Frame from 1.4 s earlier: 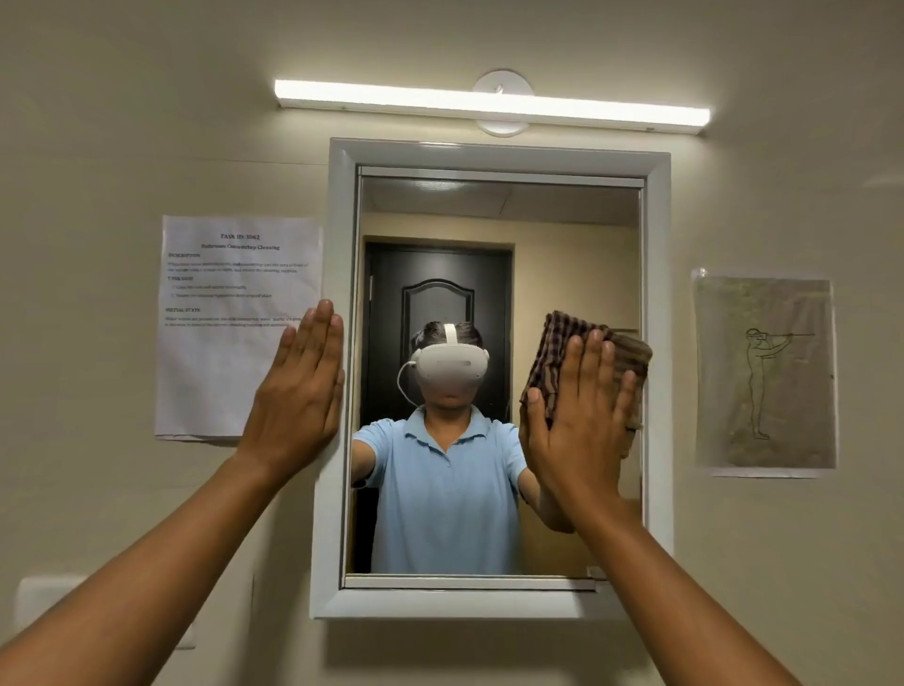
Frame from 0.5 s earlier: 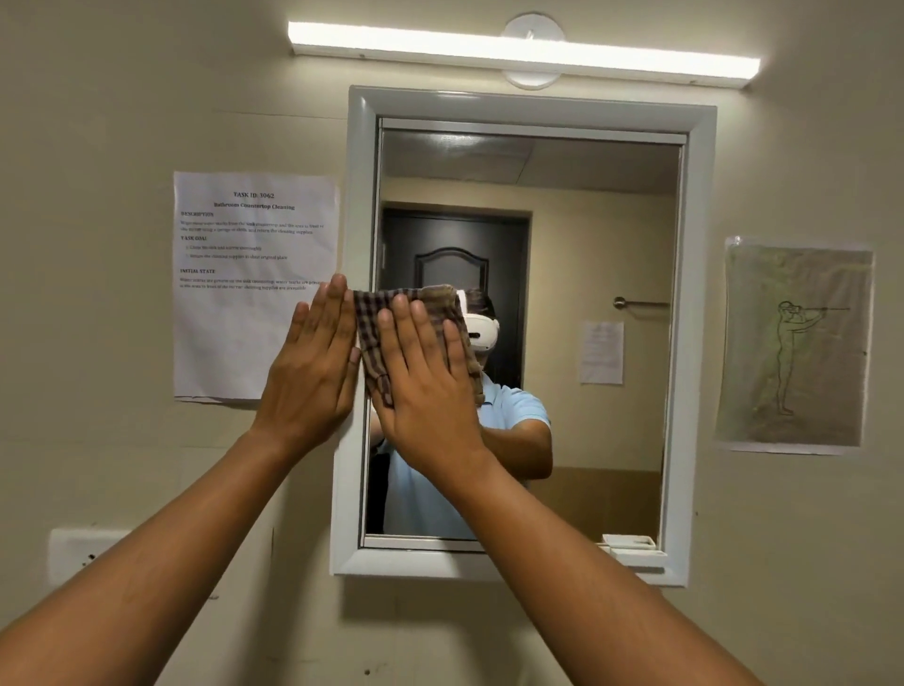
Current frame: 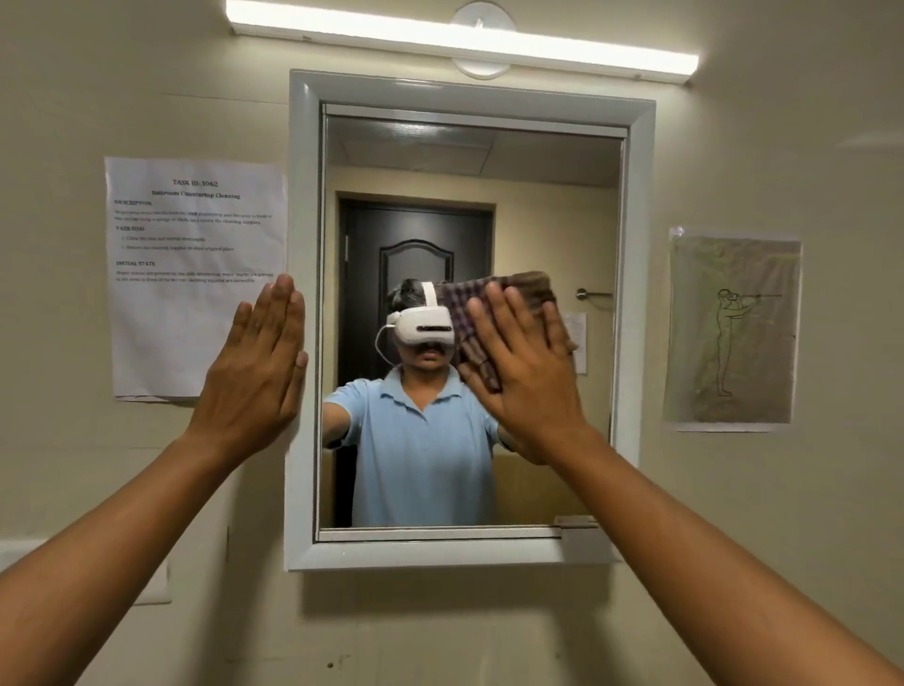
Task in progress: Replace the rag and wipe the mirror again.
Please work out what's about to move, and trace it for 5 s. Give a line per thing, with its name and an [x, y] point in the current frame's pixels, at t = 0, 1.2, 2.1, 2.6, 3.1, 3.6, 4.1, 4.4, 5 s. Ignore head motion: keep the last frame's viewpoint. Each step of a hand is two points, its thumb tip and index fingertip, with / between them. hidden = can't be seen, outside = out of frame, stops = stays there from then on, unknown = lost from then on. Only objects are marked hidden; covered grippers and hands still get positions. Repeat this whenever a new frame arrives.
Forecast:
maroon and brown checkered rag: [506, 322] [361, 375] [580, 406] [401, 393] [388, 477] [575, 451] [416, 473] [348, 516] [508, 580]
left hand: [302, 352]/[294, 291] [299, 398]/[293, 337] [305, 422]/[299, 359] [298, 442]/[295, 382] [296, 456]/[291, 394] [300, 455]/[293, 394] [296, 456]/[294, 397] [285, 472]/[289, 412] [305, 608]/[293, 537]
right hand: [467, 364]/[483, 300] [329, 414]/[336, 348] [536, 423]/[580, 380] [352, 423]/[388, 363] [367, 518]/[372, 456] [533, 472]/[572, 427] [378, 510]/[393, 449] [335, 557]/[316, 510] [549, 640]/[496, 572]

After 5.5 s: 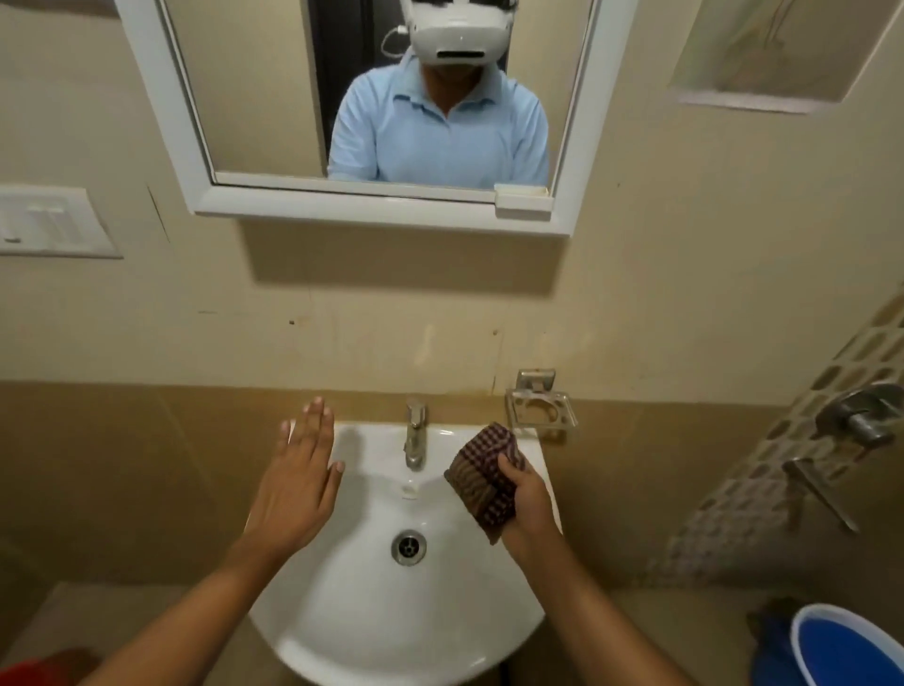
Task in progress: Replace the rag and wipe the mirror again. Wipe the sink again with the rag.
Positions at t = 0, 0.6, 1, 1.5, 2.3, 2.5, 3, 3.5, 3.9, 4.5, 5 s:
maroon and brown checkered rag: [486, 478] [490, 508] [473, 453] [450, 459] [458, 448] [451, 462] [377, 463] [371, 447] [294, 451] [267, 512] [344, 642]
left hand: [340, 457]/[327, 407] [335, 504]/[328, 459] [334, 482]/[322, 445] [327, 477]/[314, 448] [317, 478]/[315, 452] [301, 481]/[306, 452] [295, 482]/[298, 453] [289, 480]/[280, 453] [258, 482]/[273, 476] [233, 530]/[250, 540] [251, 570]/[257, 567]
right hand: [495, 459]/[489, 448] [490, 494]/[487, 494] [467, 467]/[479, 439] [434, 474]/[437, 444] [437, 459]/[447, 437] [427, 484]/[433, 455] [365, 488]/[366, 456] [337, 463]/[371, 438] [273, 475]/[278, 450] [241, 545]/[259, 502] [324, 674]/[331, 630]

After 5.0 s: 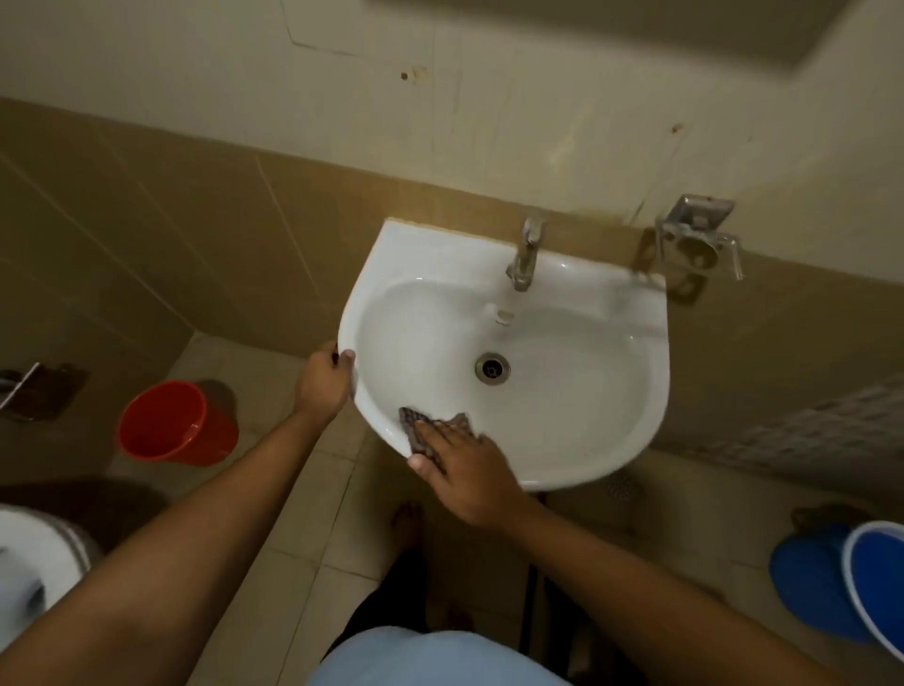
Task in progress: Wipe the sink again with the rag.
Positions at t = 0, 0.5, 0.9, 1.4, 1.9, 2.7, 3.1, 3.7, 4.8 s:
maroon and brown checkered rag: [431, 431] [500, 459] [394, 423] [566, 461] [627, 355] [607, 352] [537, 438] [574, 372] [513, 374]
left hand: [348, 351]/[353, 350] [351, 366]/[349, 368] [349, 367]/[349, 346] [359, 348]/[344, 303] [371, 329]/[354, 288] [371, 324]/[354, 280] stops
right hand: [414, 452]/[419, 419] [495, 453]/[491, 452] [379, 448]/[401, 403] [539, 474]/[550, 450] [606, 392]/[610, 347] [595, 388]/[592, 356] [515, 435]/[513, 431] [549, 396]/[563, 366] [516, 397]/[511, 367]

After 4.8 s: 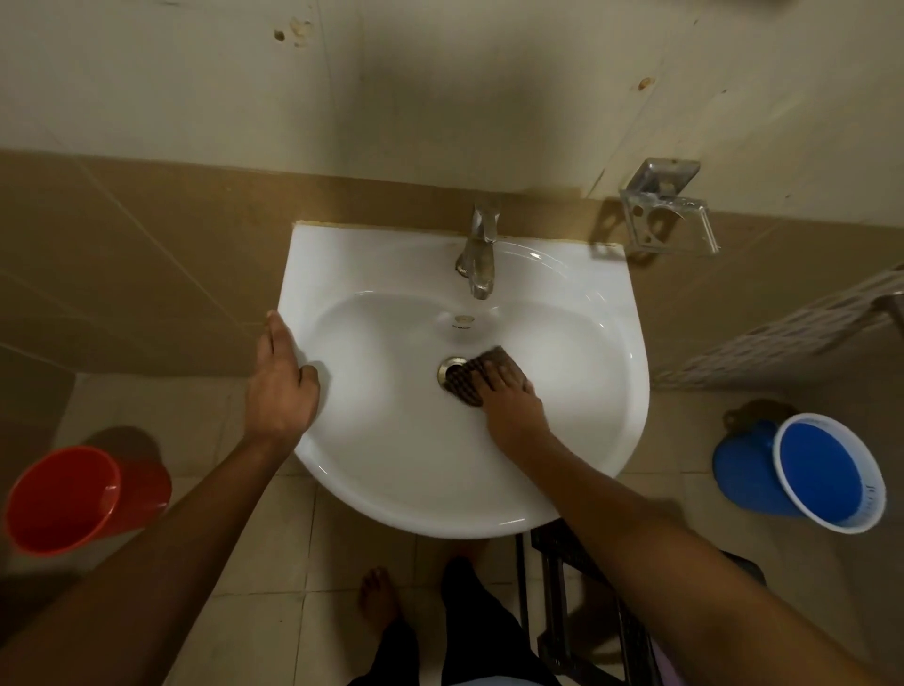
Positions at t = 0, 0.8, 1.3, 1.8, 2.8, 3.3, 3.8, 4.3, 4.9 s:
maroon and brown checkered rag: [482, 376] [430, 341] [348, 391] [539, 398] [374, 384] [370, 380] [455, 385] [784, 493] outside
left hand: [306, 364]/[270, 313] [301, 344]/[270, 310] [298, 333]/[270, 311] [303, 336]/[269, 311] [325, 361]/[366, 358] [337, 373]/[352, 333] [423, 396]/[430, 352] [736, 430]/[758, 457] outside
right hand: [490, 401]/[477, 367] [424, 329]/[450, 326] [337, 423]/[334, 399] [516, 428]/[514, 400] [425, 341]/[375, 346] [379, 370]/[380, 327] [492, 402]/[491, 334] [816, 500]/[835, 496] outside

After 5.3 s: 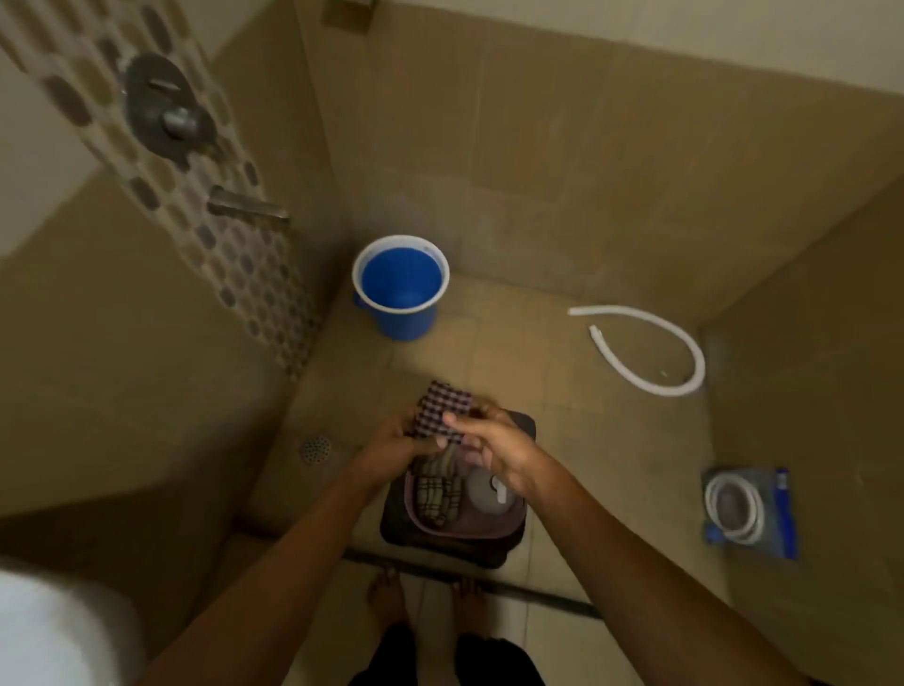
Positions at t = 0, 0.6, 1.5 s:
maroon and brown checkered rag: [442, 421] [446, 479] [453, 481]
left hand: [441, 445]/[446, 424] [440, 503]/[434, 491] [417, 516]/[422, 489]
right hand: [442, 419]/[444, 406] [458, 487]/[459, 479] [449, 492]/[458, 483]

